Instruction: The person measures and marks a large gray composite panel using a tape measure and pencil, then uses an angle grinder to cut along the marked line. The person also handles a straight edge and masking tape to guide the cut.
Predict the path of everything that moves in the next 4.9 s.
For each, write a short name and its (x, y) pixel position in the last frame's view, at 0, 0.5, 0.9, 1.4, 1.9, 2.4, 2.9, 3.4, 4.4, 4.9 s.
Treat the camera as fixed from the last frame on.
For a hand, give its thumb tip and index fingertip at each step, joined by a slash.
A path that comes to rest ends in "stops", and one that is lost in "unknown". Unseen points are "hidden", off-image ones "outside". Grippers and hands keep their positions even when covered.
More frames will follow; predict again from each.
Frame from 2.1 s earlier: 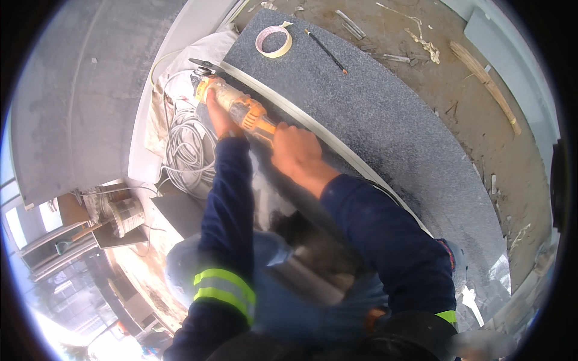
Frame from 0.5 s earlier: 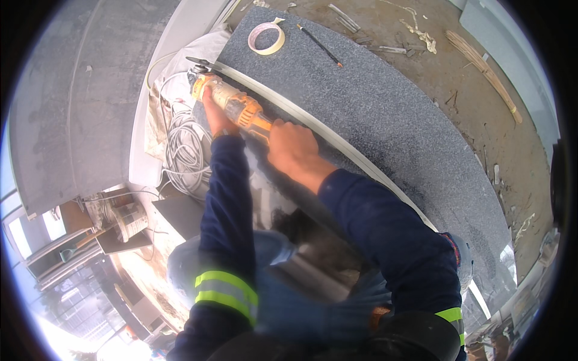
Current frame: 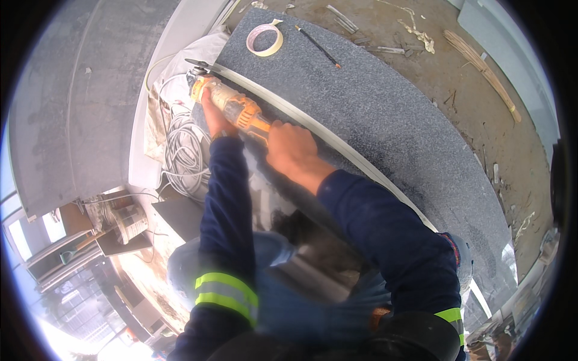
right hand: (276, 150)/(280, 137) (274, 150)/(279, 137) (278, 147)/(281, 136) (276, 151)/(280, 137) (275, 150)/(278, 137) (274, 148)/(278, 135) (274, 148)/(278, 136) (265, 142)/(268, 135) (268, 145)/(271, 137) (267, 149)/(272, 139)

